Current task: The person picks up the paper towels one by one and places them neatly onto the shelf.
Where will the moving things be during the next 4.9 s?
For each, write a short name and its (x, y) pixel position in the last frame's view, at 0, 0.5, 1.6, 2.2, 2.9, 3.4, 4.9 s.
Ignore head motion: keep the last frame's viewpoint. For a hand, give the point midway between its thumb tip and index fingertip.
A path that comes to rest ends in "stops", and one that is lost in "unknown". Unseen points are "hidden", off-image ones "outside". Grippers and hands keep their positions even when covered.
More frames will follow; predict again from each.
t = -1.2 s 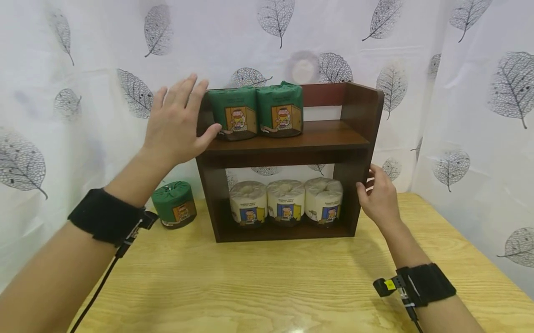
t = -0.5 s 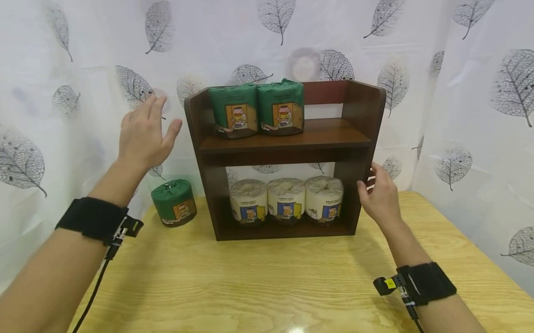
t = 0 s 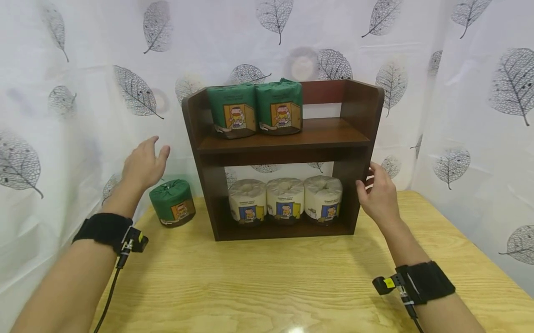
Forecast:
green-wrapped paper roll: (173, 203) (173, 203) (174, 208) (161, 199) (151, 161) (137, 124) hidden
left hand: (160, 140) (176, 181) (178, 205) (167, 194) (154, 159) (143, 125) unknown

